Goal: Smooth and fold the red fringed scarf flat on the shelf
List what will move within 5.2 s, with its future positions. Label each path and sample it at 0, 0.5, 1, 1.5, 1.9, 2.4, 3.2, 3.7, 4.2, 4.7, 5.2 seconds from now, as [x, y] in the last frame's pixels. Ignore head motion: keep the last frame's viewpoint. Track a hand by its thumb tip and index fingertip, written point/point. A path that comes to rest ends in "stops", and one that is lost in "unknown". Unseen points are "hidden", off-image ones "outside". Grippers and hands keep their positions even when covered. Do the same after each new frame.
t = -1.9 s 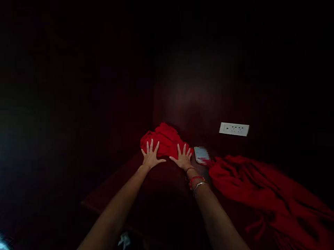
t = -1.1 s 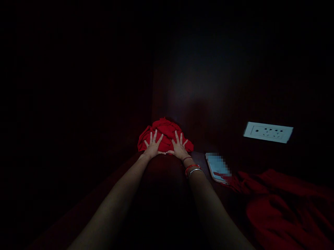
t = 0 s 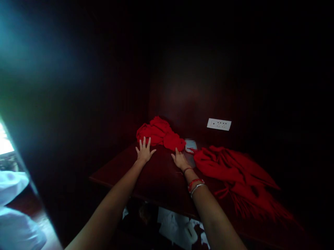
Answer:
red fringed scarf: [230, 169] [230, 169] [230, 169] [230, 169] [230, 169] [222, 165] [192, 159] [194, 166] [197, 164] [194, 166] [193, 166]
left hand: [156, 149]/[150, 138] [159, 140]/[153, 130] [158, 139]/[153, 129] [157, 143]/[151, 132] [159, 151]/[153, 137] [197, 165]/[193, 150] [168, 141]/[169, 141] [197, 166]/[199, 158] [196, 157]/[198, 154] [203, 159]/[204, 149] [203, 158]/[202, 151]
right hand: [172, 154]/[176, 148] [161, 140]/[165, 134] [160, 139]/[164, 132] [161, 145]/[165, 138] [166, 159]/[169, 148] [213, 161]/[213, 149] [214, 156]/[211, 153] [208, 156]/[210, 153] [226, 156]/[223, 157] [209, 153]/[207, 153] [208, 153]/[207, 151]

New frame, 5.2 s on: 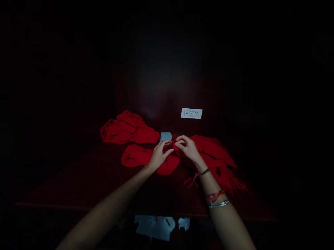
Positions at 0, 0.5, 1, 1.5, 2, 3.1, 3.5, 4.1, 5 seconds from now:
red fringed scarf: [171, 158] [172, 151] [171, 151] [171, 157] [170, 157] [170, 159] [173, 148] [173, 155] [170, 160]
left hand: [172, 150]/[172, 142] [156, 139]/[156, 136] [144, 142]/[147, 140] [163, 147]/[163, 141] [145, 143]/[147, 142] [165, 147]/[165, 144] [143, 136]/[144, 135] [163, 150]/[165, 148] [150, 142]/[150, 143]
right hand: [177, 144]/[176, 141] [203, 138]/[201, 136] [199, 145]/[196, 141] [181, 146]/[181, 144] [182, 147]/[183, 144] [174, 146]/[173, 144] [207, 139]/[205, 140] [181, 146]/[182, 140] [192, 147]/[190, 146]

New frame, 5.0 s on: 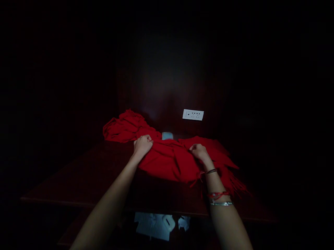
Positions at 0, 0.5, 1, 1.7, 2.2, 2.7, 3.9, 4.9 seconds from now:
left hand: [152, 142]/[152, 143] [164, 145]/[164, 146] [156, 138]/[156, 139] [166, 151]/[167, 151] [151, 150]/[153, 149] [166, 152]/[167, 152] [168, 149]/[170, 150] [157, 139]/[158, 140]
right hand: [193, 148]/[191, 147] [177, 146]/[176, 147] [185, 140]/[183, 139] [179, 148]/[177, 148] [196, 146]/[194, 143] [177, 149]/[177, 141] [192, 144]/[188, 143] [170, 151]/[170, 150]

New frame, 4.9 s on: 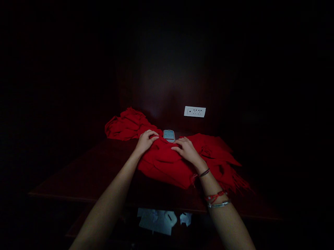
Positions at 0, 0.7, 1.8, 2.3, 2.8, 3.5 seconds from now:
red fringed scarf: [170, 163] [170, 163] [173, 110] [156, 109] [147, 154] [195, 136]
left hand: [158, 136]/[159, 137] [161, 138]/[164, 137] [108, 92]/[109, 88] [81, 69]/[75, 70] [159, 115]/[158, 118] [139, 129]/[143, 128]
right hand: [171, 148]/[171, 147] [177, 139]/[176, 133] [227, 91]/[226, 94] [243, 98]/[245, 102] [172, 130]/[170, 123] [237, 86]/[235, 88]

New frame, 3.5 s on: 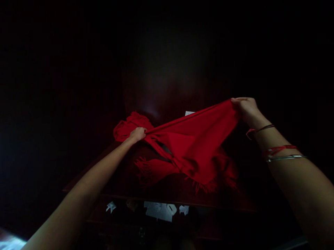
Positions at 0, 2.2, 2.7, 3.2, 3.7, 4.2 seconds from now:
red fringed scarf: [193, 142] [198, 147] [186, 134] [160, 157] [160, 170] [155, 171]
left hand: [144, 135]/[148, 133] [136, 137]/[143, 134] [77, 95]/[85, 92] [114, 119]/[109, 127] [142, 155]/[141, 148] [141, 153]/[138, 152]

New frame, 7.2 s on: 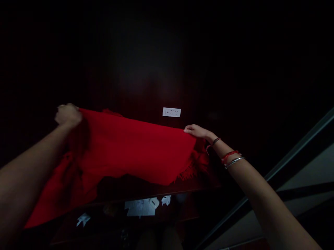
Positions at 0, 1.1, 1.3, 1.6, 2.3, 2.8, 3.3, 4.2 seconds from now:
red fringed scarf: [120, 149] [120, 144] [124, 131] [129, 126] [122, 129] [120, 120] [134, 161] [127, 166]
left hand: [80, 110]/[76, 112] [93, 89]/[96, 89] [81, 83]/[81, 83] [76, 86]/[74, 85] [88, 100]/[87, 99] unknown
right hand: [184, 131]/[186, 135] [190, 138]/[192, 140] [213, 113]/[210, 114] [231, 98]/[228, 97] [205, 112]/[204, 115] [214, 104]/[213, 107] [195, 136]/[196, 138] [200, 159]/[200, 161]

